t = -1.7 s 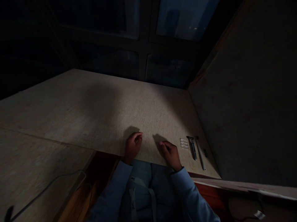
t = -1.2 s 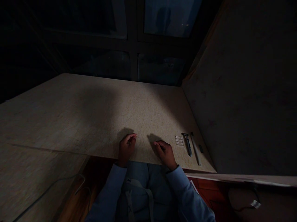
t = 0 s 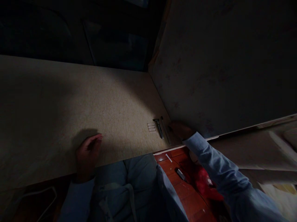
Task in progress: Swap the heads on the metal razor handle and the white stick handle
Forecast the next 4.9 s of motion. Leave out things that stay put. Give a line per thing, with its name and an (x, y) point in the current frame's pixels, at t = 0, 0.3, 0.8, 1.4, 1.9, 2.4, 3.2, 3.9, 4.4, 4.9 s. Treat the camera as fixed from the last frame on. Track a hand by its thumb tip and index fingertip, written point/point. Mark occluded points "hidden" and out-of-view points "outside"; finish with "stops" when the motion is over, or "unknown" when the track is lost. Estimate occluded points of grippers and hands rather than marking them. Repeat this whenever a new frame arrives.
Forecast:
clear plastic cartridge holder: (151, 127) (151, 127) hidden hidden (152, 130) (143, 132) (112, 140) (69, 137) (69, 137) (60, 141)
dark razor blade cartridge: (170, 128) (168, 126) (153, 128) (153, 127) (152, 129) (143, 131) (112, 141) (69, 138) (68, 138) (60, 141)
left hand: (101, 138)/(100, 136) (101, 139)/(100, 136) (100, 139)/(101, 136) (100, 139)/(100, 136) (100, 139)/(101, 136) (101, 140)/(103, 137) (116, 145)/(112, 133) (76, 140)/(68, 130) (72, 141)/(65, 133) (67, 142)/(56, 139)
right hand: (172, 129)/(168, 128) (167, 128)/(167, 126) (151, 129)/(154, 129) (151, 129)/(155, 129) (151, 132)/(155, 132) (138, 136)/(146, 132) (119, 148)/(121, 149) (127, 147)/(126, 149) stops

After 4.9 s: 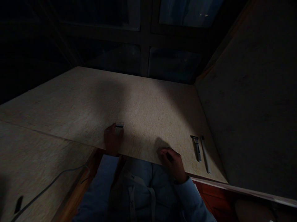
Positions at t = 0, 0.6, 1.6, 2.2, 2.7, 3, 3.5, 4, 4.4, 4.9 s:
metal razor handle: (197, 149) (197, 149) (197, 149) (197, 149) (197, 149) (197, 149) (197, 149) (197, 149) (188, 146) (143, 133)
white toothbrush with dark bristles: (206, 155) (206, 155) (206, 155) (207, 152) (168, 143) (157, 135) (135, 130) (131, 128) (129, 127) (126, 129)
razor head with teal strip: (194, 137) (194, 137) (194, 137) (194, 137) (194, 137) (194, 137) (194, 137) (194, 137) (185, 136) (143, 123)
left hand: (123, 129)/(117, 124) (143, 134)/(141, 129) (152, 140)/(154, 139) (152, 141)/(154, 140) (153, 142)/(154, 142) (152, 142)/(155, 140) (132, 135)/(134, 135) (130, 132)/(129, 133) (128, 132)/(127, 132) (125, 133)/(126, 131)
right hand: (161, 152)/(159, 153) (161, 151)/(159, 153) (209, 151)/(208, 149) (205, 149)/(206, 153) (167, 142)/(169, 143) (154, 139)/(155, 138) (175, 151)/(173, 149) (202, 150)/(202, 147) (188, 147)/(187, 148) (144, 133)/(142, 134)

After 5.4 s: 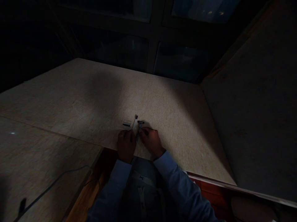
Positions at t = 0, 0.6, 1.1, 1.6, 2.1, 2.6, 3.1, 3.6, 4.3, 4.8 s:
metal razor handle: (139, 131) (139, 131) (139, 131) (139, 131) (139, 131) (139, 131) (139, 128) (151, 130) (167, 137) (168, 140)
razor head with teal strip: (141, 122) (141, 122) (141, 122) (141, 122) (141, 122) (141, 122) (141, 122) (155, 122) (168, 126) (173, 130)
left hand: (133, 133)/(133, 132) (155, 140)/(158, 137) (170, 143)/(172, 142) (170, 143)/(173, 143) (169, 143)/(172, 143) (168, 142)/(170, 142) (142, 126)/(140, 123) (154, 129)/(153, 124) (170, 134)/(167, 129) (172, 136)/(170, 129)
right hand: (140, 131)/(138, 132) (209, 145)/(205, 145) (209, 145)/(204, 144) (208, 145)/(204, 144) (207, 145)/(204, 144) (208, 145)/(203, 144) (207, 146)/(203, 144) (208, 146)/(203, 144) (206, 144)/(201, 143) (176, 134)/(175, 129)

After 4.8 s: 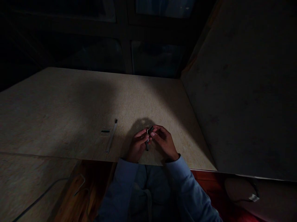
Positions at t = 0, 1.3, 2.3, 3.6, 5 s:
metal razor handle: (148, 140) (146, 145) (145, 146) (144, 146) (144, 144)
razor head with teal strip: (151, 129) (151, 133) (151, 135) (153, 135) (173, 151)
left hand: (149, 136)/(149, 129) (148, 134)/(148, 137) (148, 136)/(148, 141) (147, 135)/(147, 140) (147, 134)/(146, 135)
right hand: (152, 134)/(152, 128) (153, 138)/(151, 133) (152, 140)/(150, 134) (154, 140)/(153, 134) (171, 157)/(172, 148)

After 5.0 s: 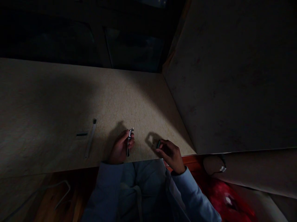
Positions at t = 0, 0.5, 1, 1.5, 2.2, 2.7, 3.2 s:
metal razor handle: (129, 142) (129, 142) (129, 141) (138, 137) (173, 136) stops
razor head with teal strip: (159, 144) (175, 139) (181, 139) (175, 141) (174, 148) (174, 149) (175, 144)
left hand: (131, 131)/(130, 133) (130, 131)/(130, 133) (130, 131)/(131, 132) (140, 135)/(139, 128) (176, 127)/(174, 125) (174, 128)/(171, 126) (160, 136)/(157, 129)
right hand: (156, 150)/(157, 142) (173, 142)/(174, 137) (180, 141)/(180, 136) (173, 144)/(174, 140) (170, 152)/(172, 145) (169, 151)/(172, 145) (171, 145)/(173, 141)

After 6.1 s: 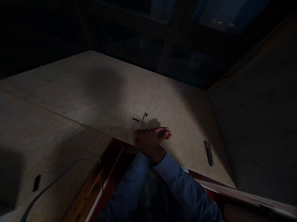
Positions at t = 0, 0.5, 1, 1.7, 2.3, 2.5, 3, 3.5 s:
white toothbrush with dark bristles: (142, 125) (142, 124) (156, 119) (193, 131) (190, 132) (188, 133) (183, 131) (190, 130)
right hand: (137, 139)/(138, 137) (141, 130)/(141, 129) (160, 128)/(159, 124) (178, 138)/(177, 133) (195, 139)/(185, 137) (186, 137)/(183, 135) (180, 135)/(176, 134) (192, 134)/(185, 137)

